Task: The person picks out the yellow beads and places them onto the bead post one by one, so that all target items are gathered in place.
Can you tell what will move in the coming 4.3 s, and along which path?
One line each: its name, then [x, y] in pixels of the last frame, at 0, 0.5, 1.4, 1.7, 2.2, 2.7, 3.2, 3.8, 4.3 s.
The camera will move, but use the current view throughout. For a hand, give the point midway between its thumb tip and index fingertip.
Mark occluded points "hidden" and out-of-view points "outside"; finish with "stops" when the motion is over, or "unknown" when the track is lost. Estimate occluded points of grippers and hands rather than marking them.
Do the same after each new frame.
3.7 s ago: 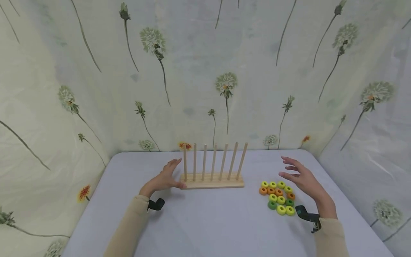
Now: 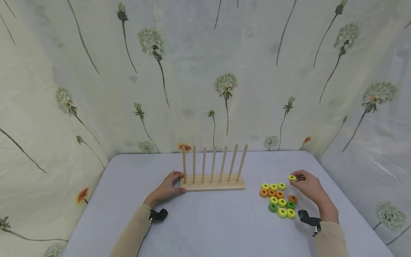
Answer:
yellow bead: [292, 178] [286, 173] [269, 172] [266, 169] [262, 167] [259, 162] [257, 151] [252, 143] [250, 141]
right hand: [295, 177] [289, 171] [273, 170] [270, 168] [267, 167] [264, 161] [262, 151] [258, 142] [256, 141]

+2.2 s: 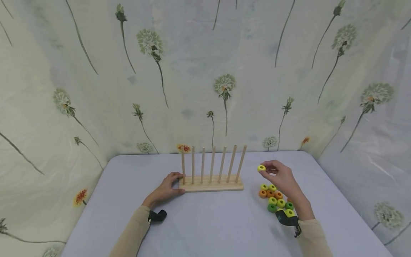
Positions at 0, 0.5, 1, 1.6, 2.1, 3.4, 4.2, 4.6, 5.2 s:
yellow bead: [261, 168] [258, 163] [256, 151] [251, 143] [249, 141] [245, 146] [245, 149] [244, 150] [236, 181]
right hand: [266, 167] [263, 162] [261, 151] [257, 143] [255, 141] [251, 146] [250, 148] stops

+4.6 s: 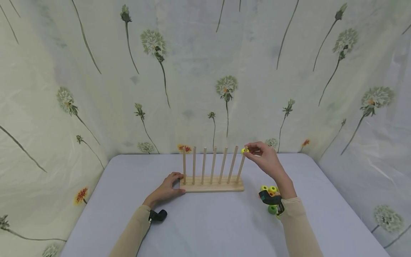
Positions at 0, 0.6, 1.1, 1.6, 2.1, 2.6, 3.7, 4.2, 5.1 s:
yellow bead: [245, 151] [237, 182] stops
right hand: [251, 149] [251, 150] [252, 151] [257, 154] [268, 163] [278, 169] [286, 179] [285, 183] [284, 187]

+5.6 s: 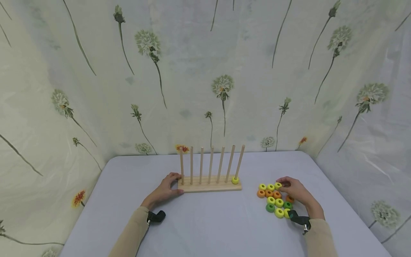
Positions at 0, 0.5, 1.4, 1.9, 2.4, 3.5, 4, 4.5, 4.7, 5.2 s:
yellow bead: [278, 186] [279, 184] [281, 178] [280, 173] [274, 169] [264, 170] [259, 158] [253, 145] [250, 143] [246, 143]
right hand: [282, 184] [283, 183] [284, 177] [283, 171] [278, 168] [268, 168] [264, 157] [258, 145] [255, 144] [251, 143]

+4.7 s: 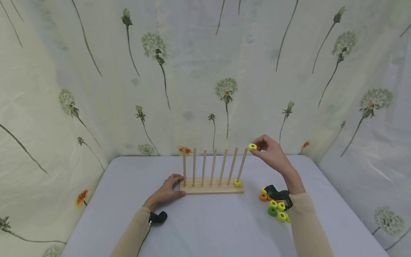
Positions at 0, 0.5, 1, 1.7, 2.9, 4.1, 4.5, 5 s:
yellow bead: [252, 146] [249, 145] [246, 148] [244, 154] [238, 180] stops
right hand: [258, 147] [254, 146] [251, 148] [251, 151] [253, 153] [278, 169] [280, 177] [280, 184]

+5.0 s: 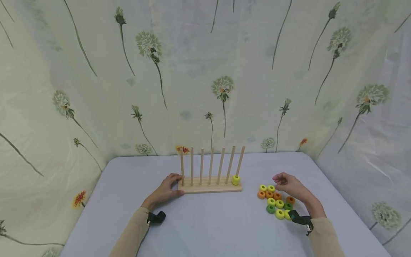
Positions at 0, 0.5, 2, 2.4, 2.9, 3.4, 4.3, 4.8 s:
yellow bead: [271, 188] [271, 188] [272, 185] [274, 183] [272, 178] [266, 171] [258, 151] [254, 146]
right hand: [279, 181] [277, 184] [276, 184] [278, 181] [276, 177] [271, 170] [263, 151] [260, 145]

